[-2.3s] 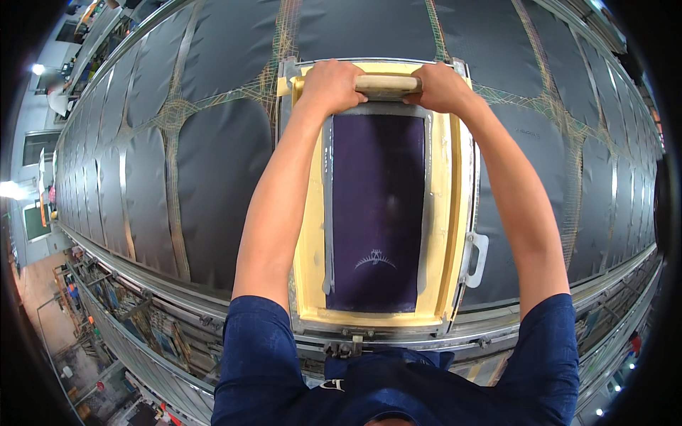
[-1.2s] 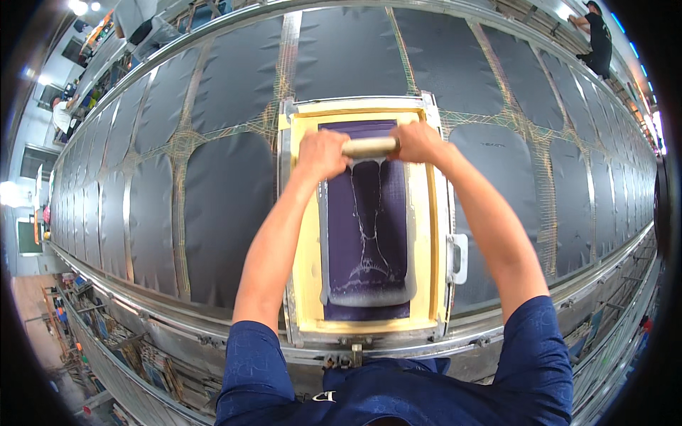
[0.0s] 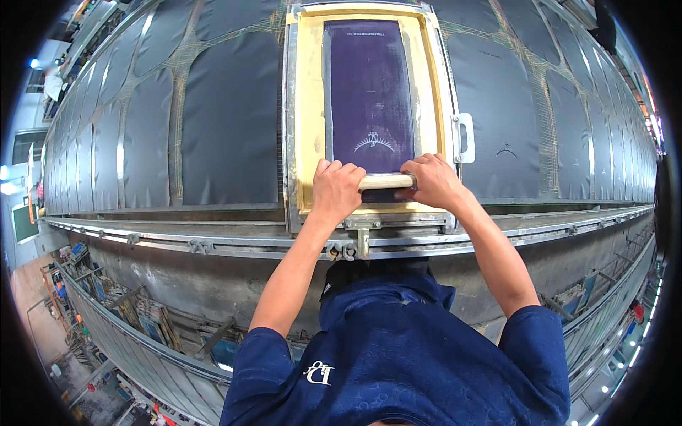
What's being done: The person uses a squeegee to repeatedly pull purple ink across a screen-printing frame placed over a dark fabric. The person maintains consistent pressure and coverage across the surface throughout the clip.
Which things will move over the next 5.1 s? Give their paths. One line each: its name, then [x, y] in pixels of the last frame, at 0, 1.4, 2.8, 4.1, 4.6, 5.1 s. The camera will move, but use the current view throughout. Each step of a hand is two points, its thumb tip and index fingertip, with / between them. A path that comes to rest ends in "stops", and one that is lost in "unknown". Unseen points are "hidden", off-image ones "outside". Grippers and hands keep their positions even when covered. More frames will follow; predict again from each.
wooden-handled squeegee: [385, 182] [236, 215] [244, 58] [244, 27] [244, 118] [249, 184]
yellow screen-printing frame with purple mesh: [370, 106] [247, 111] [253, 117] [253, 117] [253, 117] [259, 115]
left hand: [355, 187]/[359, 179] [213, 224]/[219, 210] [228, 71]/[225, 65] [231, 40]/[229, 31] [228, 129]/[223, 123] [228, 193]/[228, 184]
right hand: [402, 185]/[409, 171] [318, 105]/[324, 107] [260, 63]/[267, 55] [261, 32]/[267, 25] [262, 122]/[266, 113] [335, 101]/[347, 100]

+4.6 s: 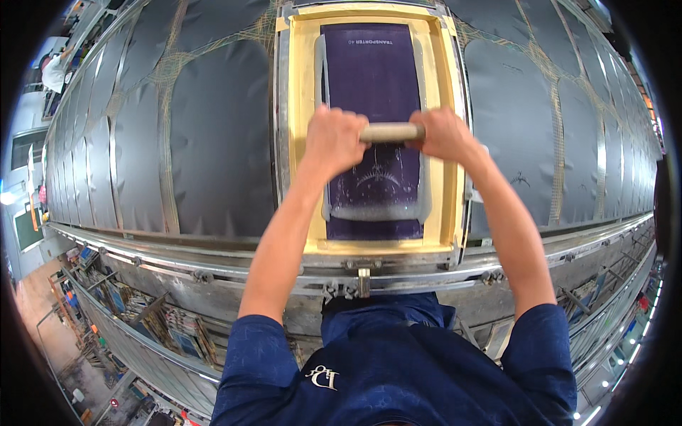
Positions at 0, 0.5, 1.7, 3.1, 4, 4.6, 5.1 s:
wooden-handled squeegee: [388, 133] [389, 213] [230, 224] [231, 201] [225, 35] [229, 156] [232, 217]
yellow screen-printing frame with purple mesh: [371, 126] [376, 123] [240, 130] stops
left hand: [364, 144]/[358, 135] [357, 221]/[360, 211] [210, 229]/[214, 221] [211, 204]/[212, 195] [207, 53]/[209, 44] [208, 165]/[208, 159] [212, 222]/[210, 212]
right hand: [412, 143]/[417, 133] [482, 133]/[487, 132] [316, 133]/[324, 137] [255, 202]/[250, 191] [243, 42]/[249, 33] [250, 159]/[249, 150] [318, 129]/[340, 128]

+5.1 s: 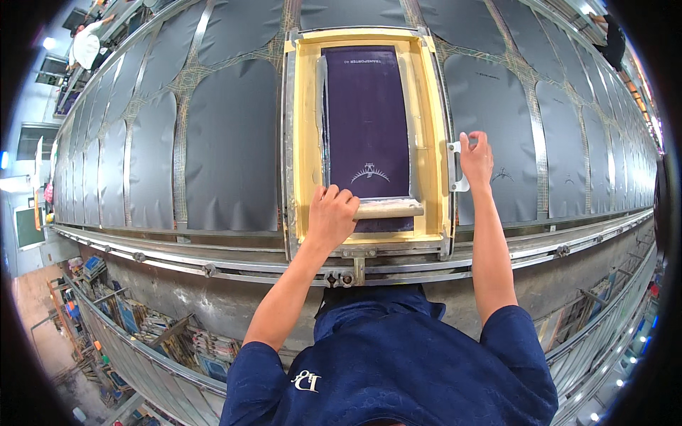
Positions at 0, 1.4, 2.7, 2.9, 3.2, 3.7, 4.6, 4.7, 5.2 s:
wooden-handled squeegee: [382, 209] [239, 198] [245, 147] [246, 211] [244, 164] [248, 55] [247, 200] [246, 216] [250, 219]
yellow screen-printing frame with purple mesh: [368, 133] [256, 140] [256, 143] stops
left hand: [350, 216]/[354, 204] [217, 204]/[224, 194] [227, 154]/[226, 150] [228, 215]/[230, 206] [226, 169]/[224, 163] [234, 68]/[233, 61] [227, 202]/[225, 200] [228, 217]/[226, 212] [230, 226]/[232, 218]
right hand: [461, 136]/[470, 138] [321, 147]/[327, 148] [262, 153]/[265, 145] [263, 214]/[259, 205] [261, 167]/[263, 159] [263, 60]/[268, 53] [268, 204]/[264, 195] [258, 223]/[261, 206] [337, 139]/[346, 138]

